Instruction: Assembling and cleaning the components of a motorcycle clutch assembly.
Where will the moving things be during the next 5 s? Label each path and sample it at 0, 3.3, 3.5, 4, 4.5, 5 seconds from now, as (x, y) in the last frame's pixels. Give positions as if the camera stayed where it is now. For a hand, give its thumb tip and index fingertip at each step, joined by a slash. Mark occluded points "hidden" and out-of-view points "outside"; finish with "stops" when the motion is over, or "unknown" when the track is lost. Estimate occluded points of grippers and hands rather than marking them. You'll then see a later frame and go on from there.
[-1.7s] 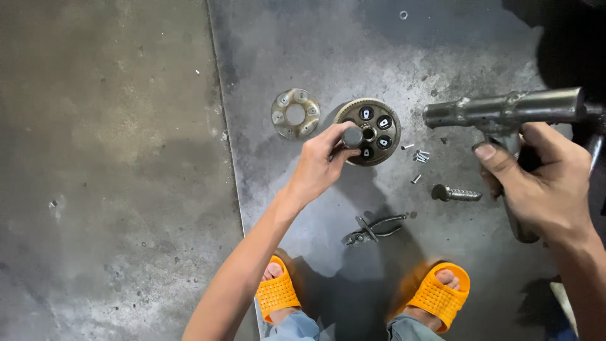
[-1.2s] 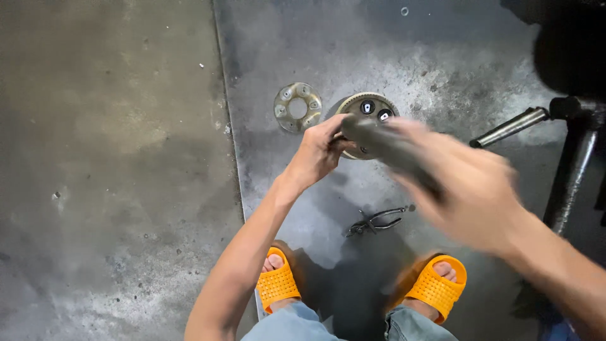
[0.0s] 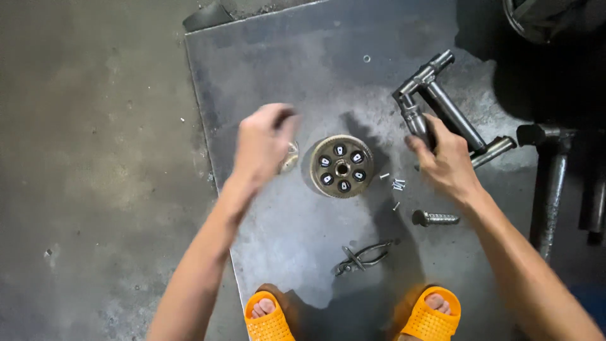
steel tube punch: (415, 121) (438, 126) stops
metal ring plate with holes: (288, 157) (276, 193) (287, 192) (291, 186) stops
dark cloth rag: hidden (549, 161) (471, 163) (396, 171) (400, 156) (417, 191)
left hand: (299, 124)/(296, 121) (278, 205)/(282, 185) (311, 207)/(299, 187) (351, 184)/(345, 152) (363, 198)/(345, 150) (363, 201)/(344, 153)
right hand: (403, 142)/(414, 118) (594, 173)/(590, 173) (485, 159)/(475, 164) (351, 180)/(349, 164) (385, 156)/(367, 139) (401, 210)/(397, 193)

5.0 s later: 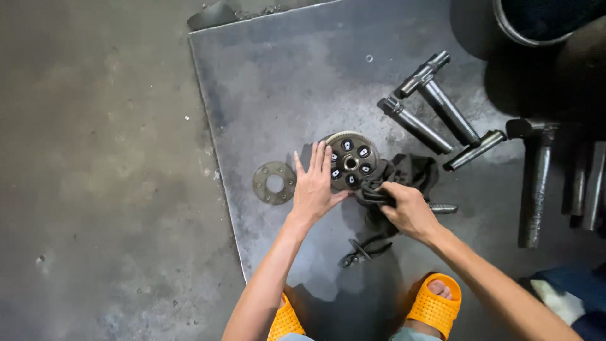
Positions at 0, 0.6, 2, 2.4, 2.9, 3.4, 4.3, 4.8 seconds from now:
metal ring plate with holes: (275, 183) (275, 183) (275, 183) (275, 183) (278, 172) (316, 234) (354, 161) (356, 160)
dark cloth rag: (398, 185) (388, 170) outside outside (523, 21) stops
left hand: (347, 195)/(328, 148) (336, 188)/(333, 144) (246, 162)/(245, 143) (252, 176)/(242, 164) (270, 170)/(258, 154) (307, 246)/(309, 251) (333, 163)/(323, 167) (335, 164)/(322, 165)
right hand: (383, 203)/(380, 187) (393, 177)/(390, 158) (565, 12)/outside (470, 57)/(466, 36) (323, 203)/(315, 198) (336, 220)/(330, 199) (368, 152)/(374, 145) (365, 153)/(377, 140)

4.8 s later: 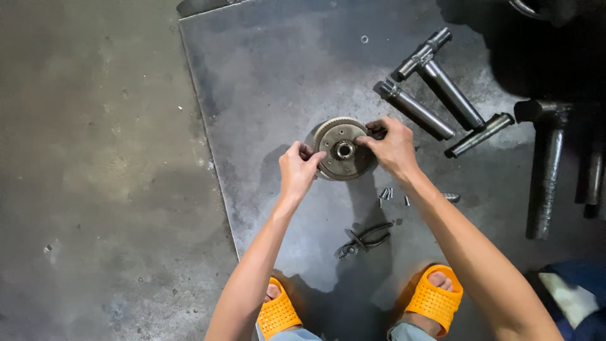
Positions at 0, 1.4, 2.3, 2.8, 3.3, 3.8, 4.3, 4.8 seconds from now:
T-shaped steel hammer: (440, 78) (440, 78) (440, 78) (440, 78) (440, 78) (440, 78) (421, 109) (368, 158)
left hand: (325, 154)/(312, 156) (346, 180)/(321, 134) (346, 180)/(322, 134) (348, 179)/(322, 134) (345, 178)/(323, 131) stops
right hand: (356, 142)/(368, 129) (350, 127)/(351, 121) (349, 137)/(344, 136) (337, 131)/(342, 123) (340, 132)/(345, 125) (402, 94)/(413, 82) (409, 117)/(417, 100) (367, 163)/(367, 137)

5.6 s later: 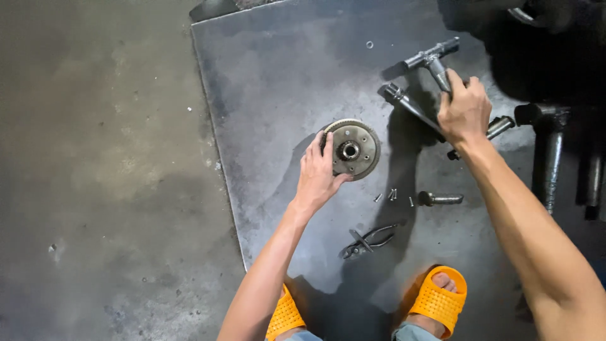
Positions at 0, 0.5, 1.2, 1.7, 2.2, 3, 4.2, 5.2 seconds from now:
metal ring plate with holes: (349, 151) (349, 151) (349, 151) (349, 151) (349, 151) (349, 151) (349, 151) (345, 139)
small steel rivets: (392, 195) (392, 195) (392, 195) (392, 195) (392, 195) (390, 186) (420, 185) hidden
left hand: (351, 180)/(330, 133) (350, 179)/(329, 133) (346, 177)/(328, 133) (343, 174)/(329, 131) (361, 186)/(356, 153) (349, 183)/(352, 172) (369, 177)/(353, 131) (367, 163)/(339, 122)
right hand: (442, 98)/(447, 73) (386, 198)/(380, 194) (354, 163)/(357, 163) (351, 172)/(350, 169) (411, 177)/(408, 171) (392, 192)/(397, 189) (424, 179)/(417, 180) (424, 172)/(414, 183)

